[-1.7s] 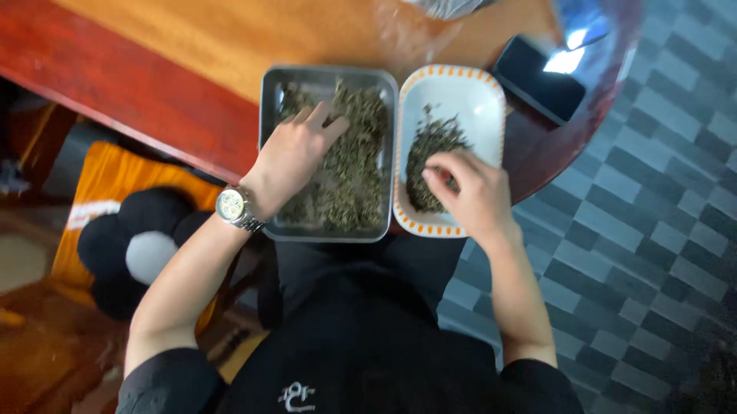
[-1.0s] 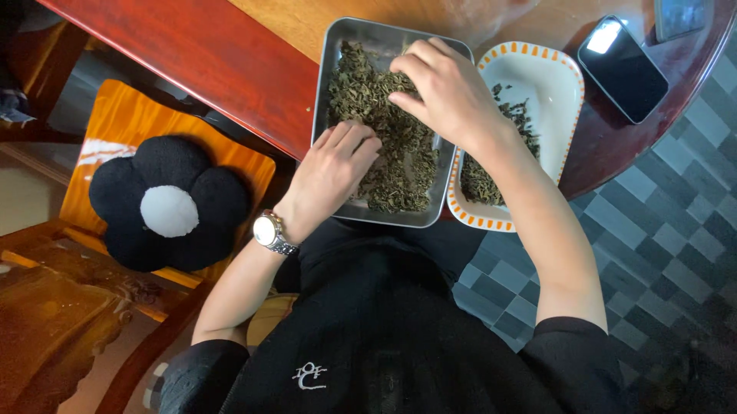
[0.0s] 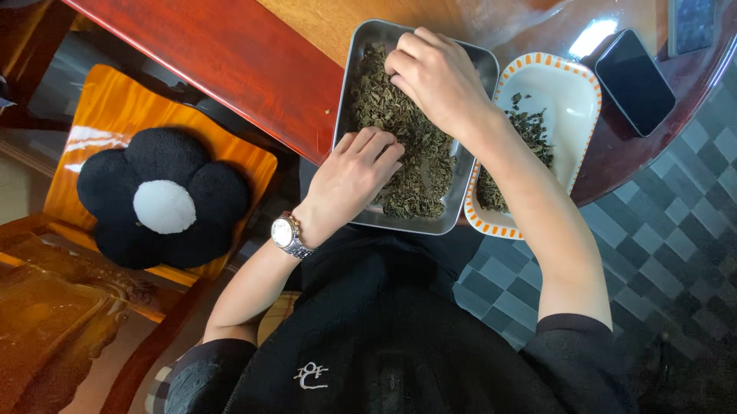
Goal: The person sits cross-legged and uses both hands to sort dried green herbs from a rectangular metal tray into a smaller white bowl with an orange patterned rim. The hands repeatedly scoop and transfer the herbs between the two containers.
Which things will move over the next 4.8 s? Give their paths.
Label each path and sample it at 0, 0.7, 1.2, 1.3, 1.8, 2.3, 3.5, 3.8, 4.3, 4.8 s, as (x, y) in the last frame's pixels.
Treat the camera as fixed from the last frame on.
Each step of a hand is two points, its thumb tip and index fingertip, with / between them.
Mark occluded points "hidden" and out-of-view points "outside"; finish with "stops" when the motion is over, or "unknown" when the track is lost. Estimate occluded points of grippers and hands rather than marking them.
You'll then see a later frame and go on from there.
small dried herb sprig: hidden hidden hidden hidden hidden hidden (473, 134) (472, 134) (456, 134) (440, 146)
left hand: (397, 163)/(398, 150) (397, 164)/(399, 150) (401, 162)/(400, 151) (403, 164)/(403, 152) (405, 161)/(404, 150) (406, 160)/(406, 152) (466, 137)/(478, 134) (468, 143)/(470, 136) (452, 144)/(453, 140) (416, 152)/(412, 158)
right hand: (393, 79)/(397, 71) (411, 74)/(404, 73) (416, 76)/(404, 73) (409, 77)/(396, 71) (407, 74)/(402, 75) (417, 78)/(410, 74) (471, 132)/(469, 128) (473, 135)/(468, 130) (461, 135)/(457, 135) (444, 141)/(441, 146)

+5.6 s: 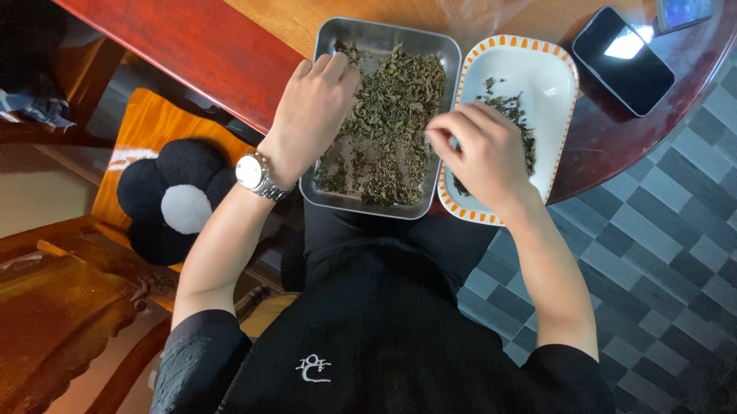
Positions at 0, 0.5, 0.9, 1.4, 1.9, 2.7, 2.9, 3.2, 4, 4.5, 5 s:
small dried herb sprig: (427, 135) (510, 138) hidden hidden hidden hidden hidden hidden hidden hidden hidden
left hand: (345, 92)/(346, 86) (356, 95)/(351, 87) (359, 109)/(366, 109) (376, 142)/(381, 135) (365, 132)/(353, 89) (368, 67)/(375, 68) (391, 105)/(398, 57) (366, 73)/(397, 54) (394, 72)/(417, 70) (341, 100)/(366, 67) (355, 75)/(382, 54)
right hand: (434, 122)/(437, 135) (517, 131)/(518, 139) (477, 120)/(481, 122) (385, 135)/(395, 134) (466, 142)/(472, 133) (489, 151)/(487, 149) (486, 154)/(487, 152) (488, 154)/(487, 152) (492, 158)/(492, 156) (490, 162)/(490, 158) (492, 165)/(492, 163)

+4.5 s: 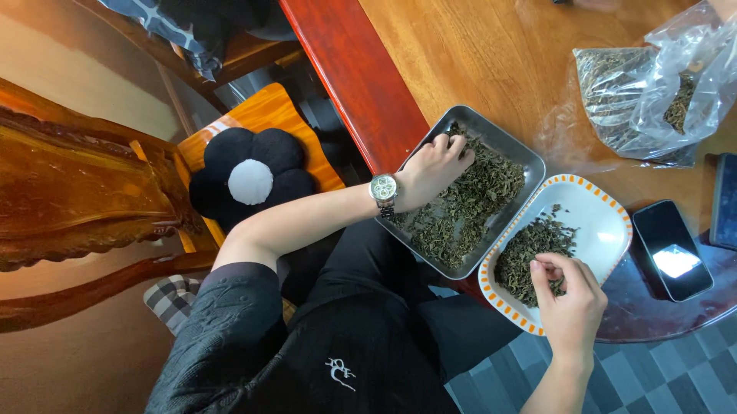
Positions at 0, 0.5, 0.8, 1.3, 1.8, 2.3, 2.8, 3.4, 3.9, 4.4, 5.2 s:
left hand: (435, 163)/(468, 150) (457, 151)/(486, 148) (498, 201)/(525, 172) (482, 184)/(517, 181) (472, 170)/(493, 169) (463, 171)/(478, 163) (460, 168)/(476, 165) (450, 178)/(450, 175) (444, 182)/(440, 166) (444, 170)/(451, 162) (469, 178)/(474, 158)
right hand: (538, 262)/(540, 259) (540, 265)/(541, 263) (540, 266)/(546, 263) (553, 264)/(558, 262) (496, 187)/(514, 169) (497, 181)/(507, 167) (497, 182)/(505, 168) (481, 182)/(487, 176) (489, 188)/(491, 184) (485, 182)/(497, 171) (487, 183)/(501, 170)

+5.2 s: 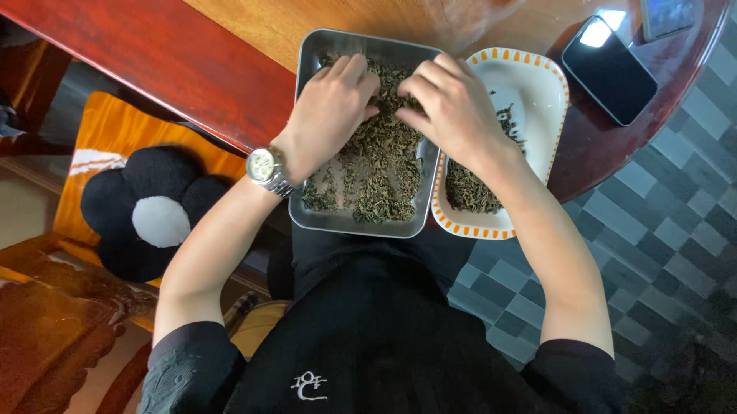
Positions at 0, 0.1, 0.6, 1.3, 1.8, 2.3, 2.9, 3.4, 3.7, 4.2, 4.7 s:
left hand: (375, 116)/(367, 91) (370, 97)/(365, 86) (354, 84)/(349, 82) (344, 103)/(342, 100) (357, 121)/(346, 94) (357, 93)/(357, 92) (345, 112)/(346, 110) (341, 137)/(330, 138) (337, 148)/(329, 147) stops
right hand: (397, 115)/(405, 92) (391, 115)/(399, 85) (397, 96)/(398, 85) (365, 101)/(371, 92) (397, 113)/(401, 118) (501, 167)/(513, 171) (445, 139)/(453, 132) (369, 101)/(373, 89) (358, 86)/(368, 89) (346, 82)/(359, 74) (348, 83)/(355, 75)

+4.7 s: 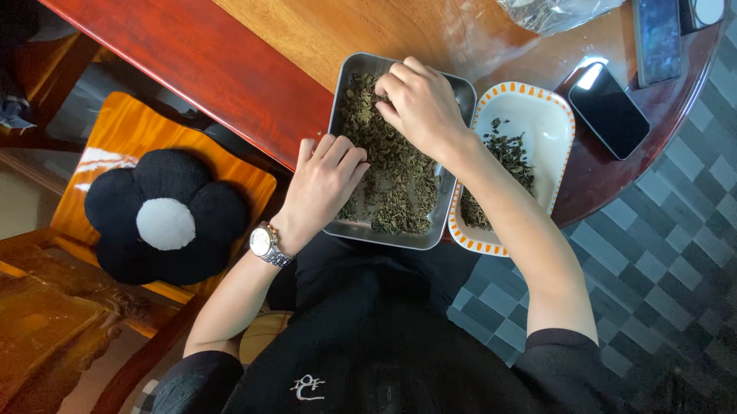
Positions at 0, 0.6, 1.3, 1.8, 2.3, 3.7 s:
small dried herb sprig: hidden hidden (397, 124) (425, 125) (432, 131) (524, 188)
left hand: (366, 160)/(359, 158) (368, 164)/(361, 161) (392, 141)/(400, 123) (419, 133)/(421, 130) (423, 132)/(418, 134) (452, 160)/(451, 125)
right hand: (378, 103)/(386, 96) (379, 103)/(384, 98) (399, 130)/(399, 127) (428, 127)/(418, 126) (426, 135)/(442, 122) (529, 184)/(525, 190)

